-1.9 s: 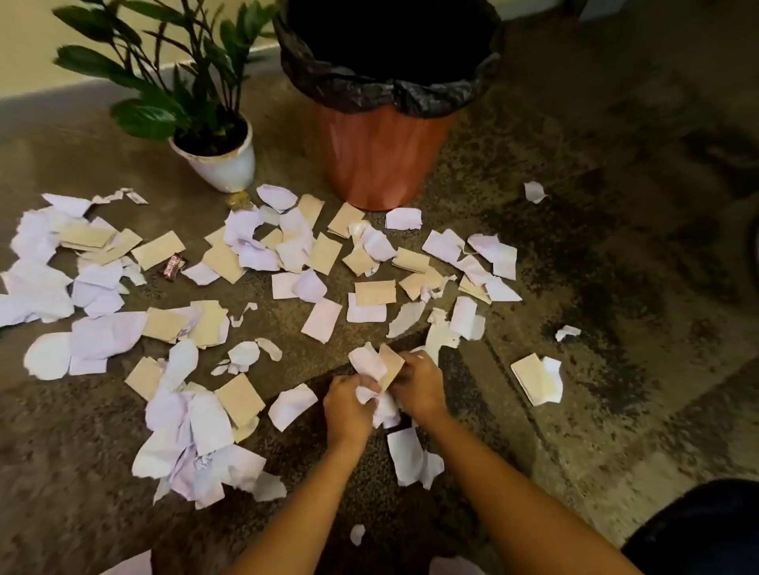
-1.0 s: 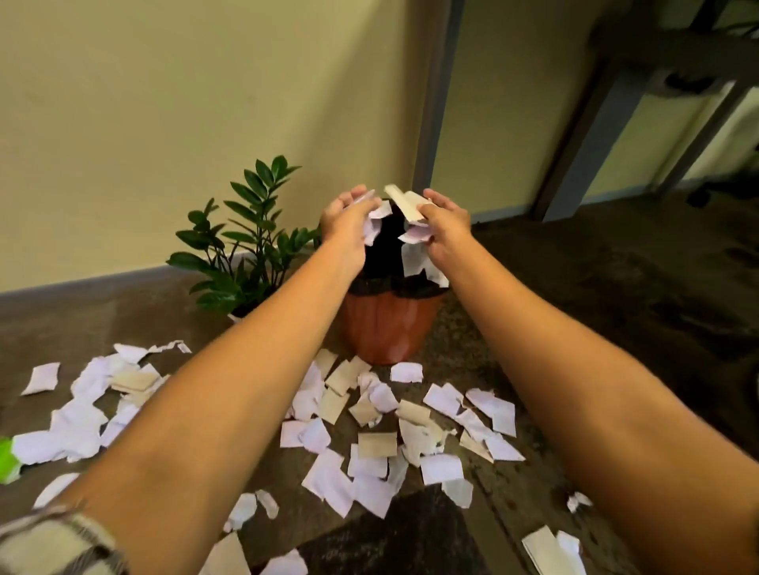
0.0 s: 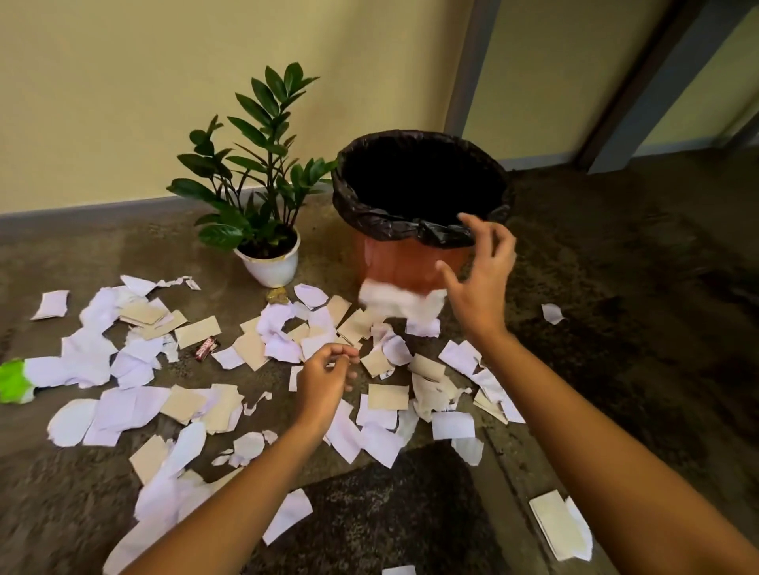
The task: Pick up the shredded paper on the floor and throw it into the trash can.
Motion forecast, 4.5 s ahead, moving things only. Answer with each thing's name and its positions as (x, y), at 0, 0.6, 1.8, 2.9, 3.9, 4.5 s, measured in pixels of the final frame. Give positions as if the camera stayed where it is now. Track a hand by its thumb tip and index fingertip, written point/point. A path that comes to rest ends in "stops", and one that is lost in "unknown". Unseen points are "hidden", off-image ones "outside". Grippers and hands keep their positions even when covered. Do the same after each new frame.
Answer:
bunch of white and tan scraps: (400, 409) (400, 409) (335, 345) hidden hidden hidden
heap of white and tan scraps: (172, 486) (172, 486) (172, 486) (172, 486) (172, 486) (183, 533)
left hand: (343, 355)/(358, 353) (320, 427)/(277, 389) (327, 333)/(329, 318) (317, 336)/(318, 326) (322, 459)/(312, 417) (238, 473)/(195, 469)
right hand: (441, 263)/(454, 232) (424, 377)/(461, 356) (355, 329)/(350, 316) (460, 324)/(455, 307) (356, 433)/(360, 408) (417, 441)/(446, 435)

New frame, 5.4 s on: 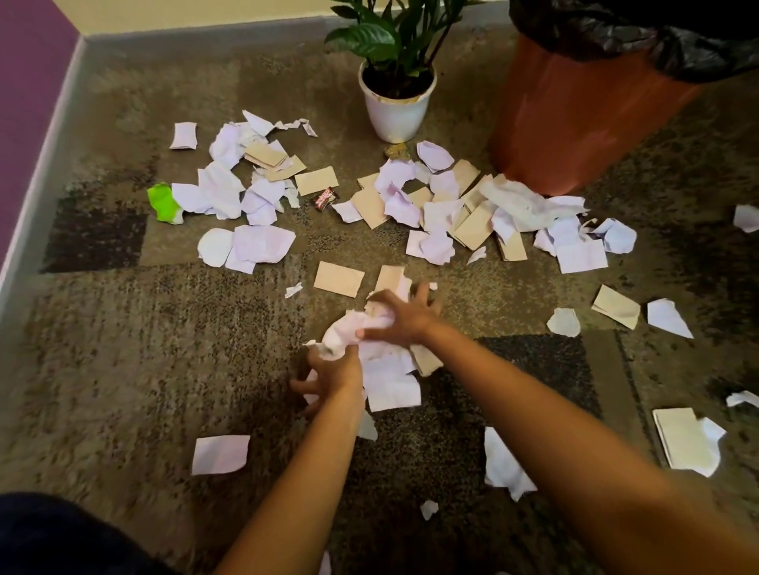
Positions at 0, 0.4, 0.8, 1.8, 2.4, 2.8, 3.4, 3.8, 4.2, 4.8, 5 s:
heap of white and tan scraps: (368, 350) (392, 347) (656, 72) hidden hidden hidden hidden hidden hidden hidden hidden
large bunch of paper scraps: (477, 225) (477, 225) (477, 225) (477, 225) (488, 223) (489, 232) (489, 261) (587, 121) outside hidden hidden
left hand: (353, 341)/(322, 346) (376, 352)/(369, 338) (443, 231)/(434, 215) outside (455, 230)/(402, 187) (476, 267)/(472, 199) (475, 254)/(473, 221) (552, 123)/(561, 54) outside outside (538, 83)/(552, 88)
right hand: (356, 335)/(374, 303) (374, 345)/(388, 327) (445, 225)/(456, 215) outside (574, 224)/(611, 211) (498, 222)/(520, 200) (495, 243)/(503, 212) (604, 98)/(604, 57) outside outside (669, 104)/(653, 96)

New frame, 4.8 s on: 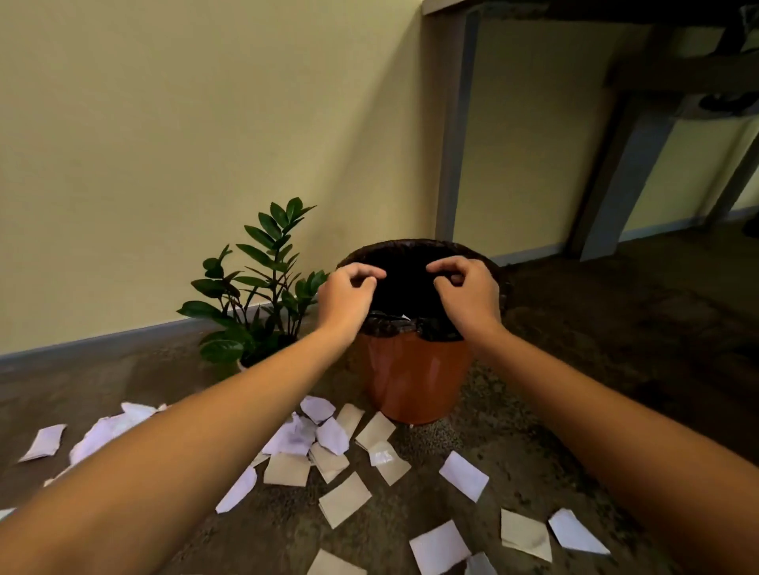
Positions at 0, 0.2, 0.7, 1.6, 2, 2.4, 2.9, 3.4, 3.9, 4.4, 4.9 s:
bunch of white slips and cards: hidden (521, 542) (523, 537) outside outside outside outside outside outside outside outside
left hand: (372, 281)/(384, 278) (346, 365)/(358, 366) outside/(234, 547) outside outside outside outside outside outside outside outside
right hand: (439, 279)/(428, 272) (439, 364)/(425, 361) (509, 520)/(516, 470) outside/(423, 539) (521, 521)/(543, 512) outside outside/(348, 564) outside outside outside outside

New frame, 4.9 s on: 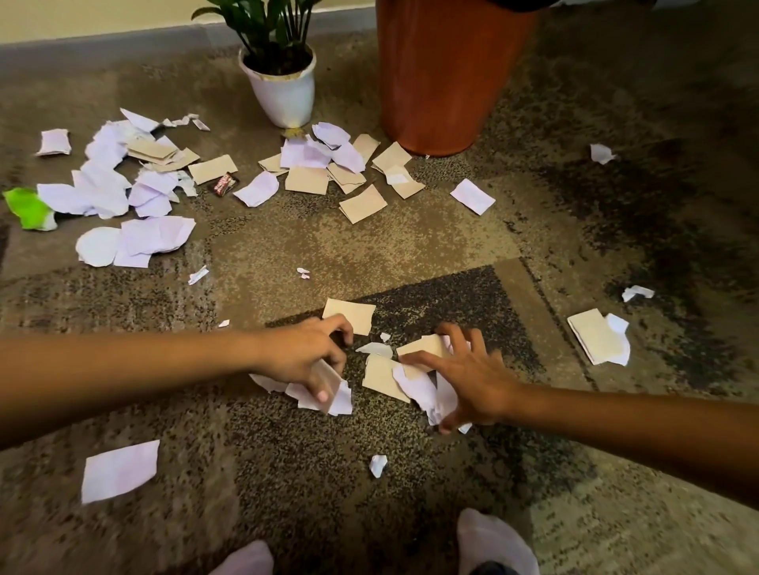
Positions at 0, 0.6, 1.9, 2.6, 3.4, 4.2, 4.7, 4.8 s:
bunch of tan cards and paper: (323, 382) (337, 372) (349, 347) (353, 320) outside outside hidden hidden
bunch of white slips and cards: (433, 379) (426, 402) (369, 419) (369, 417) (581, 11) outside hidden hidden
left hand: (332, 398)/(333, 381) (342, 376)/(349, 356) (358, 352)/(347, 332) (361, 325)/(351, 308) outside outside (461, 100)/(461, 109) (450, 146)/(451, 140)
right hand: (437, 435)/(405, 354) (429, 399)/(409, 376) (388, 420)/(367, 416) (398, 427)/(379, 422) (545, 1)/outside outside (532, 149)/(531, 134) (548, 176)/(552, 159)

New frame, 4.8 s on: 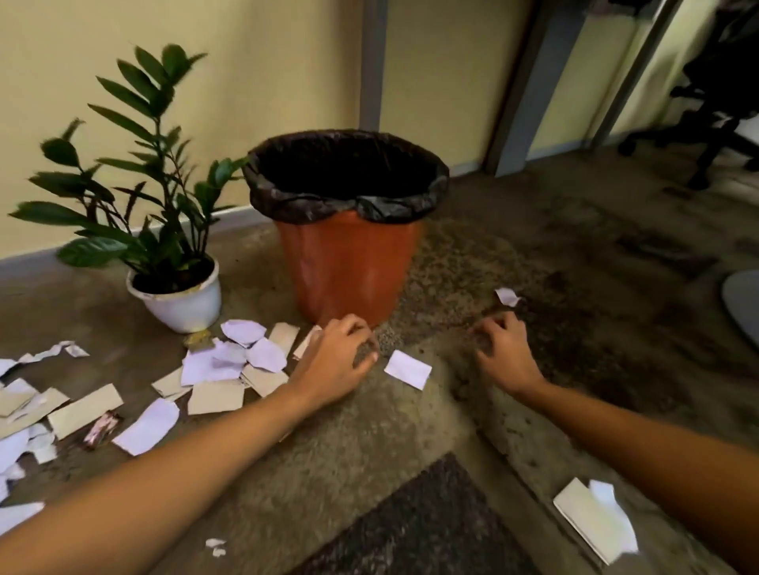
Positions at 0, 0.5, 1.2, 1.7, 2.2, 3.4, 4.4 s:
rectangular white paper slip: (408, 369) (414, 374) (410, 381) (417, 399) (442, 509) outside outside
small crumpled white scrap: (508, 296) (508, 296) (496, 314) (534, 404) (585, 472) hidden hidden
stack of tan card and white paper: (596, 519) (596, 519) (596, 519) (596, 519) (596, 519) outside outside
left hand: (376, 346)/(375, 336) (415, 380)/(418, 343) (402, 370)/(401, 368) (418, 395)/(419, 390) (446, 487)/(448, 479) outside outside
right hand: (478, 349)/(474, 330) (493, 324)/(485, 313) (498, 330)/(499, 317) (561, 428)/(545, 411) (593, 447)/(594, 427) outside/(529, 553) outside

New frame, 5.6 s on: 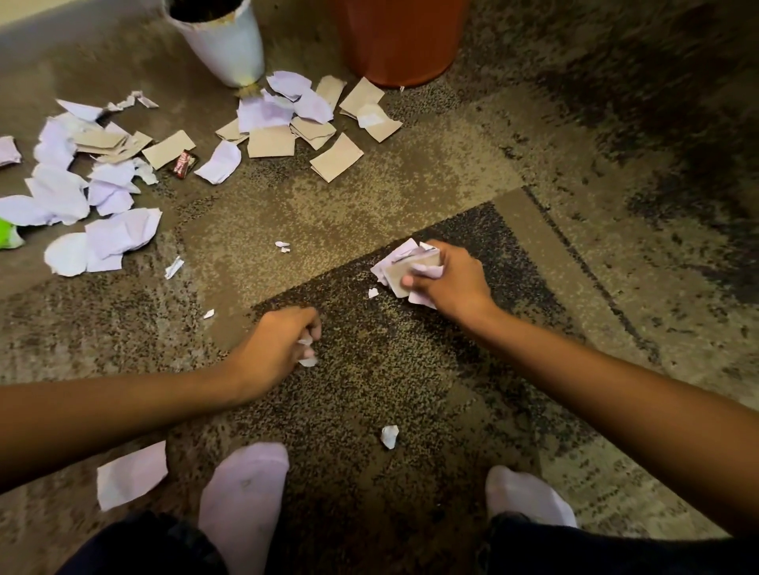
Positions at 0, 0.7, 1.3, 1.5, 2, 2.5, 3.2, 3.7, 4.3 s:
stack of tan card and white paper: (409, 270) (425, 275) (439, 272) (438, 225) outside hidden hidden hidden hidden
torn grayish white scrap: (306, 349) (406, 350) (379, 275) (389, 149) hidden hidden hidden hidden hidden
large white paper piece: (132, 474) (132, 474) (132, 474) (132, 474) (132, 474) (132, 474) (132, 474) (132, 474) (160, 425)
left hand: (309, 348)/(319, 336) (384, 333)/(407, 326) (369, 256)/(373, 258) (386, 159)/(390, 158) outside outside (154, 277)/(152, 274) (152, 472)/(149, 427) (170, 428)/(169, 405)
right hand: (403, 280)/(407, 259) (420, 285)/(425, 266) (435, 278)/(439, 258) (429, 227)/(437, 202) outside outside (333, 221)/(317, 210) (376, 283)/(356, 248) (378, 289)/(364, 281)

